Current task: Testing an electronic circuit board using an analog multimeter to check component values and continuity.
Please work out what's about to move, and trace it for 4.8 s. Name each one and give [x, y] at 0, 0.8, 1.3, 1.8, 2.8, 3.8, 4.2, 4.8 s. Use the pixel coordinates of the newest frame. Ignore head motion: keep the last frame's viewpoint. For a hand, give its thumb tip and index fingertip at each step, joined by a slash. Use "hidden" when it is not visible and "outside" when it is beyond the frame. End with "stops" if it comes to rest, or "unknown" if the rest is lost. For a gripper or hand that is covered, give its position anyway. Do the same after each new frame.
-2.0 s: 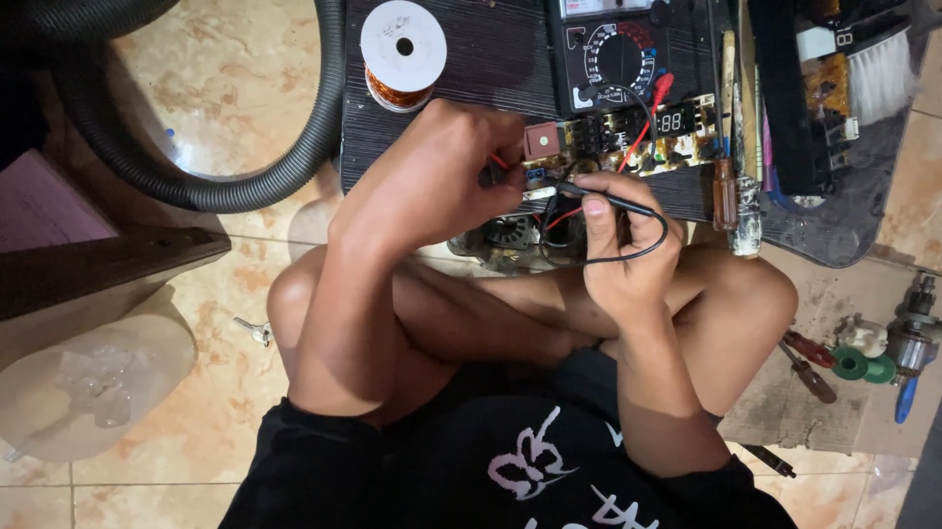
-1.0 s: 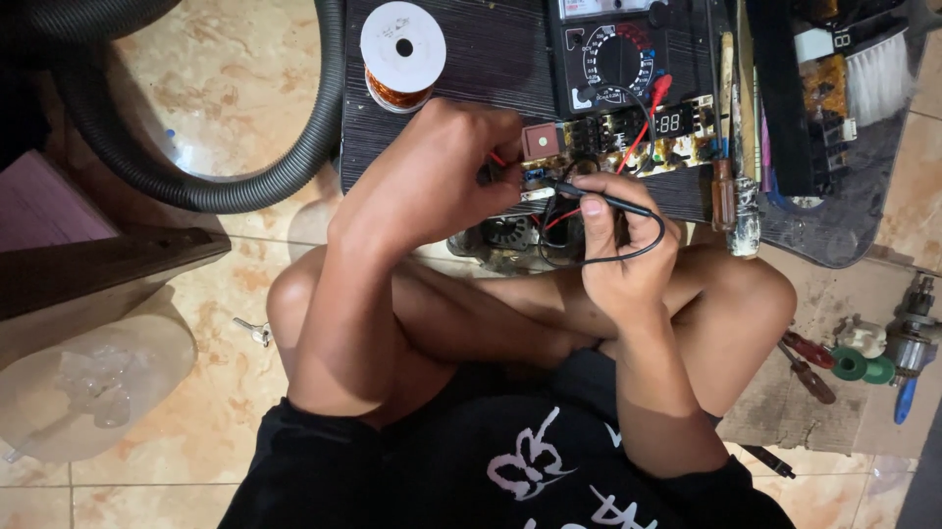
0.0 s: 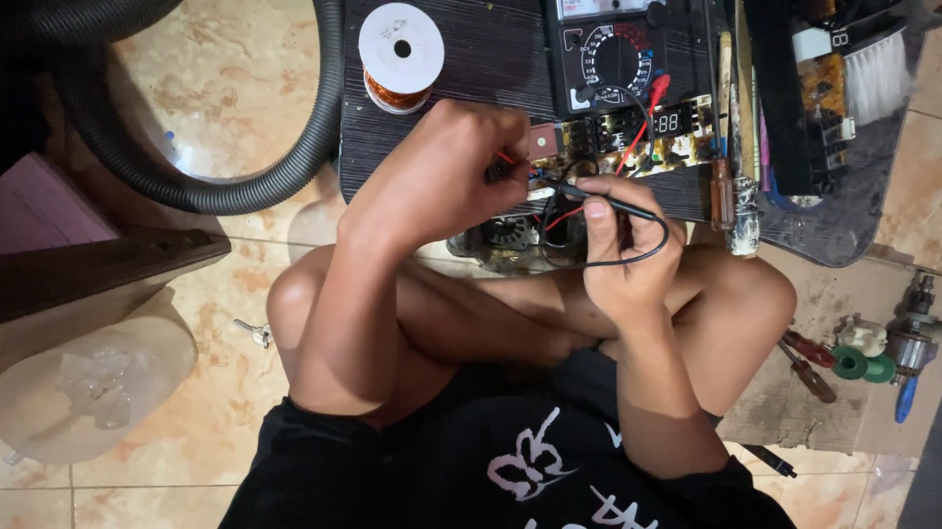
red multimeter probe: [506, 157] [506, 157] [543, 144] [551, 110] [548, 122] [598, 149] hidden hidden
black multimeter probe: [609, 201] [611, 200] [651, 207] [675, 173] [681, 141] [693, 173] [680, 188] [665, 203]
left hand: [512, 184]/[512, 164] [510, 182]/[511, 164] [549, 158]/[544, 144] [561, 118]/[547, 114] [562, 128]/[546, 134] [609, 149]/[587, 154] [611, 150]/[581, 164] [609, 153]/[580, 166]
right hand: [592, 200]/[586, 186] [591, 196]/[589, 183] [637, 202]/[637, 188] [664, 169]/[665, 155] [678, 135]/[673, 132] [671, 156]/[670, 158] [661, 169]/[658, 168] [647, 178]/[642, 172]

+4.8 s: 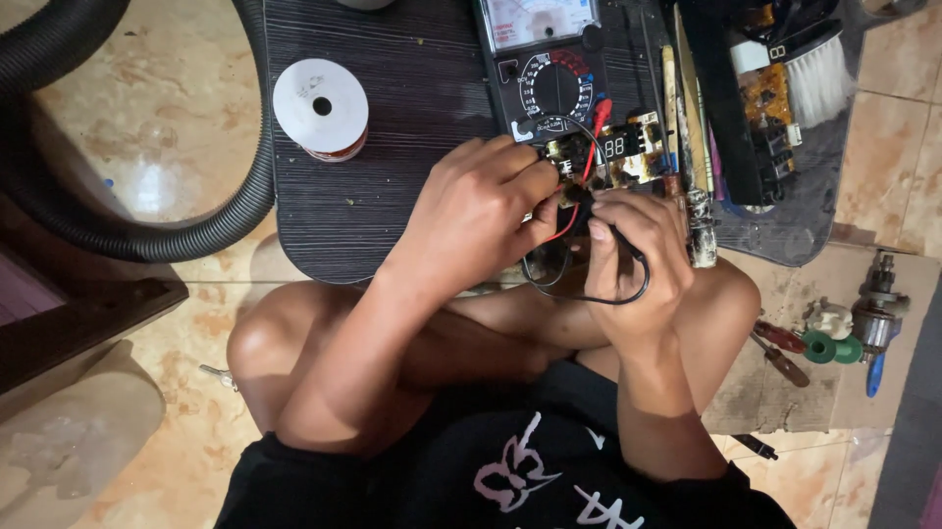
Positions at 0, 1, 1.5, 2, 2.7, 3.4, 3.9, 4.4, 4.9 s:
black multimeter probe: [618, 235] [628, 227] [622, 230] [610, 241] [608, 242] [604, 242] [615, 244] [673, 240] [668, 242]
left hand: [560, 187]/[533, 203] [555, 192]/[536, 202] [558, 190]/[534, 202] [562, 186]/[535, 201] [565, 190]/[532, 205] [565, 192]/[534, 206] [557, 196]/[535, 203] [613, 213]/[599, 218] [591, 213]/[593, 221]
right hand: [598, 213]/[593, 205] [612, 211]/[609, 207] [606, 212]/[600, 207] [594, 228]/[591, 217] [592, 228]/[586, 216] [588, 229]/[583, 217] [599, 230]/[590, 218] [660, 226]/[659, 220] [652, 225]/[648, 220]

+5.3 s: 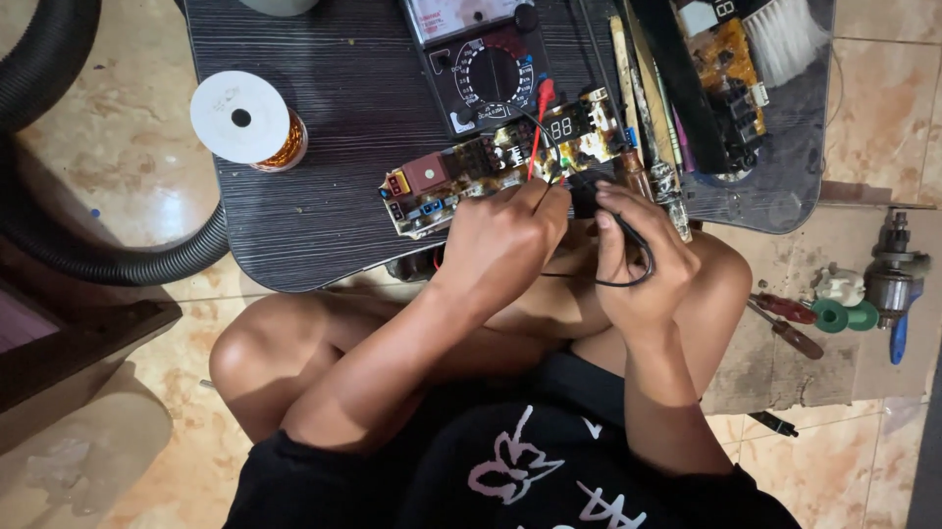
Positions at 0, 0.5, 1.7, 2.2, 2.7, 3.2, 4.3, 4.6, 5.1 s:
red multimeter probe: [558, 182] [551, 182] [526, 189] [529, 203] [466, 131] [556, 166] [552, 160] stops
black multimeter probe: [623, 222] [643, 230] [618, 247] [637, 267] [591, 246] [605, 250] [593, 248] [606, 240] [601, 245]
left hand: [545, 202]/[548, 210] [530, 203]/[521, 203] [472, 241]/[515, 220] [548, 221]/[498, 206] [474, 205]/[437, 130] [539, 191]/[520, 152] [531, 185]/[518, 144] stops
right hand: [602, 206]/[599, 201] [620, 217]/[615, 206] [589, 238]/[615, 198] [619, 226]/[640, 229] [572, 221]/[585, 216] [586, 230]/[593, 216] [574, 220]/[580, 216] [587, 210]/[595, 208] [580, 222]/[590, 221]

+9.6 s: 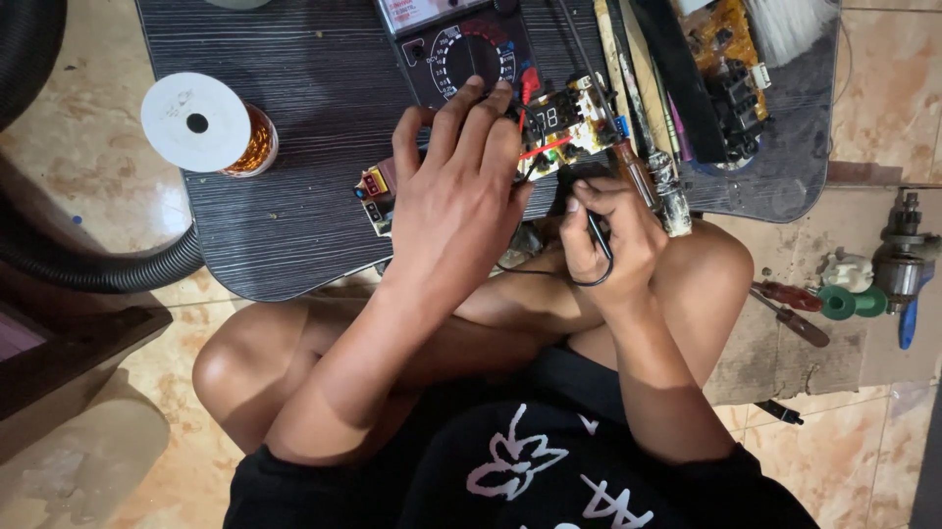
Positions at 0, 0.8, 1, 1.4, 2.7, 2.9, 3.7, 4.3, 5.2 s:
right hand: [574, 204]/[586, 200] [576, 202]/[588, 200] [574, 202]/[588, 200] [572, 199]/[583, 197] [567, 187]/[577, 188] [572, 183]/[581, 183] [567, 194]/[576, 187] [573, 195]/[578, 185] [583, 192]/[586, 180]

